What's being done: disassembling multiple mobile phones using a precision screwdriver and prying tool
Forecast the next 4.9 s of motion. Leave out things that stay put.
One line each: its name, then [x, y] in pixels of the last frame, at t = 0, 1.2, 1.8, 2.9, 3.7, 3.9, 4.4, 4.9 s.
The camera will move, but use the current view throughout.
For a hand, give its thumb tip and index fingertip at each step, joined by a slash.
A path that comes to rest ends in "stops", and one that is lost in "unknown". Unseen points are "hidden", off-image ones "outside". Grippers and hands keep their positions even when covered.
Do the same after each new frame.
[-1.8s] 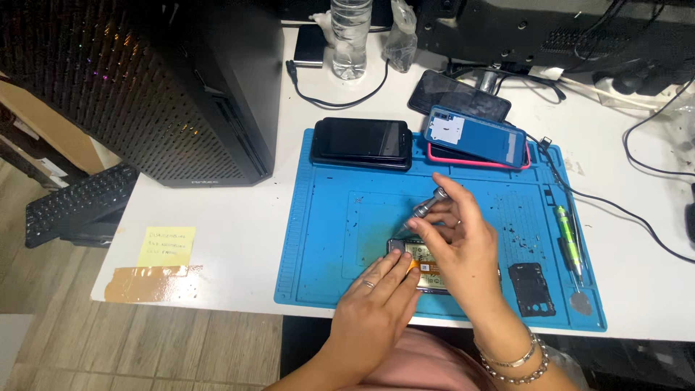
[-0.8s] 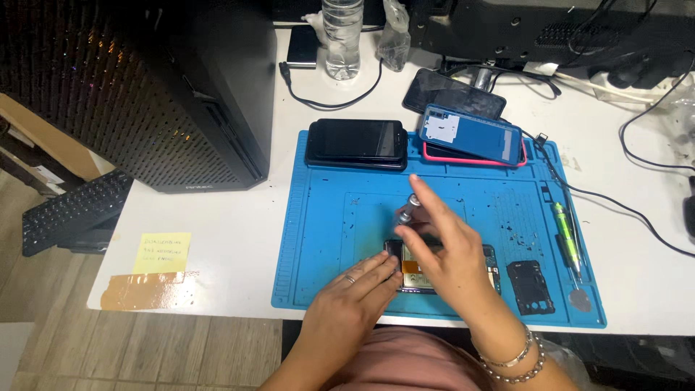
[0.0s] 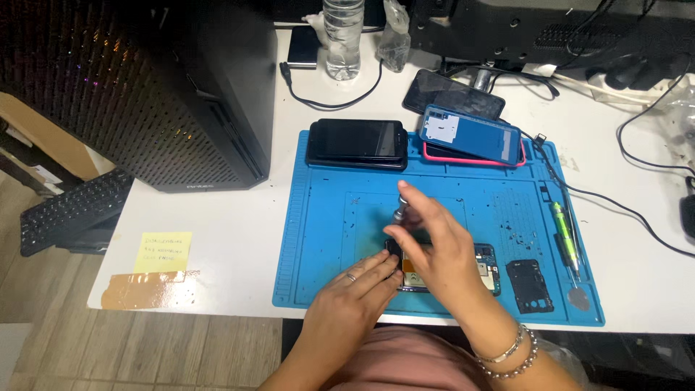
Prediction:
right hand: [387, 231]/[400, 187] [405, 225]/[408, 186] [391, 228]/[406, 185] [384, 236]/[398, 196] [389, 236]/[403, 194] [396, 234]/[397, 193] [394, 234]/[405, 192] [390, 233]/[416, 187]

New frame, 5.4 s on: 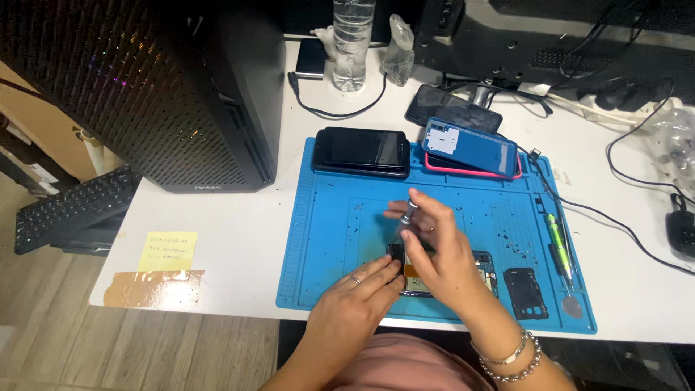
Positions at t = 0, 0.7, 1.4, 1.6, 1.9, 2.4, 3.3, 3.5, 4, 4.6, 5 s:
silver precision screwdriver: [406, 218] [411, 218] [403, 226] [405, 220] [407, 223] [408, 186] [374, 173] [375, 171] [424, 196] [435, 217] [434, 216]
right hand: [404, 234]/[409, 195] [395, 233]/[420, 192] [397, 241]/[406, 204] [393, 238]/[414, 195] [394, 240]/[417, 197] [398, 202]/[419, 152] [366, 187]/[384, 144] [367, 186]/[386, 143] [414, 206]/[440, 165] [425, 224]/[453, 188] [424, 224]/[452, 188]

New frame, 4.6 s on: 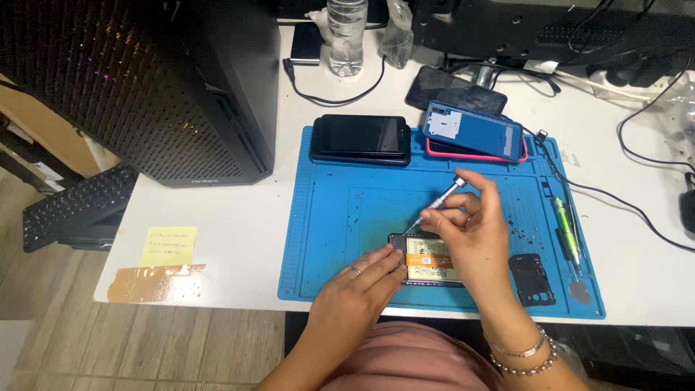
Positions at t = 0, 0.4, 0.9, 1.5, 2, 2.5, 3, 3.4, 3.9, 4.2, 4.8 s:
silver precision screwdriver: [435, 204] [435, 203] [435, 203] [431, 204] [422, 212] [416, 213] [419, 211] [422, 212] [420, 210] stops
right hand: [425, 213]/[454, 174] [425, 212]/[453, 174] [424, 211]/[453, 174] [421, 215]/[450, 174] [409, 230]/[433, 187] [413, 227]/[420, 188] [406, 227]/[429, 185] [404, 226]/[436, 185] [415, 224]/[431, 181] [412, 227]/[430, 185] [403, 230]/[428, 188]

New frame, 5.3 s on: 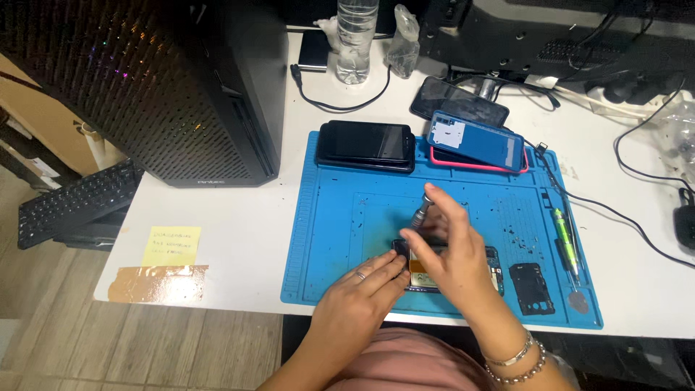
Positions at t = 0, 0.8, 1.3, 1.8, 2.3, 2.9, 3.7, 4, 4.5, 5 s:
silver precision screwdriver: [419, 216] [427, 217] [415, 223] [423, 218] [428, 209] [371, 163] [399, 167] [442, 213] [442, 231] [442, 231]
right hand: [405, 236]/[430, 189] [420, 234]/[439, 193] [409, 242]/[420, 201] [414, 237]/[434, 194] [413, 224]/[446, 178] [364, 180]/[376, 133] [388, 186]/[413, 135] [433, 226]/[470, 182] [431, 244]/[469, 203] [432, 245]/[468, 204]

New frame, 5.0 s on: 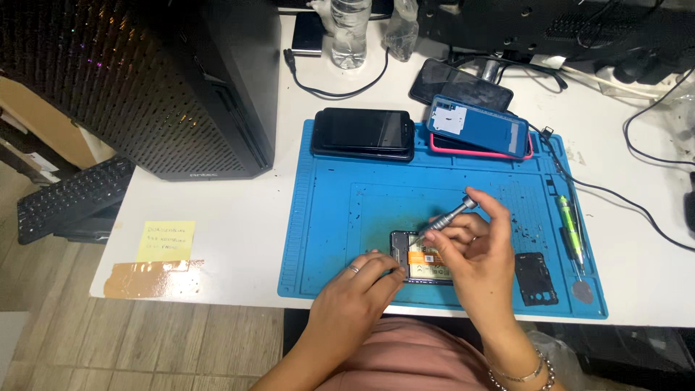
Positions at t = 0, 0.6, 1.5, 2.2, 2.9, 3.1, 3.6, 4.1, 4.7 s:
silver precision screwdriver: [441, 222] [442, 222] [430, 229] [431, 224] [425, 228] [427, 224] [430, 228] [429, 230] [425, 232]
right hand: [431, 236]/[468, 193] [430, 237]/[466, 193] [421, 249]/[450, 204] [413, 238]/[450, 202] [407, 247]/[442, 207] [425, 239]/[440, 199] [422, 247]/[450, 207] [409, 247]/[448, 212] [414, 252]/[437, 213]

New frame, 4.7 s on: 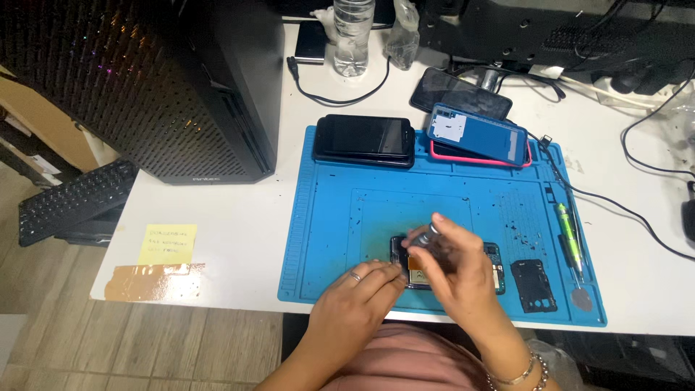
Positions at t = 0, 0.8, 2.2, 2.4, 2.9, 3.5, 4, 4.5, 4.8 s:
silver precision screwdriver: [425, 238] [431, 228] [373, 159] [373, 159] [409, 180] [426, 224] stops
right hand: [414, 257]/[437, 219] [420, 245]/[454, 204] [365, 173]/[382, 128] [364, 175]/[380, 131] [396, 198]/[422, 147] [416, 238]/[449, 193] stops

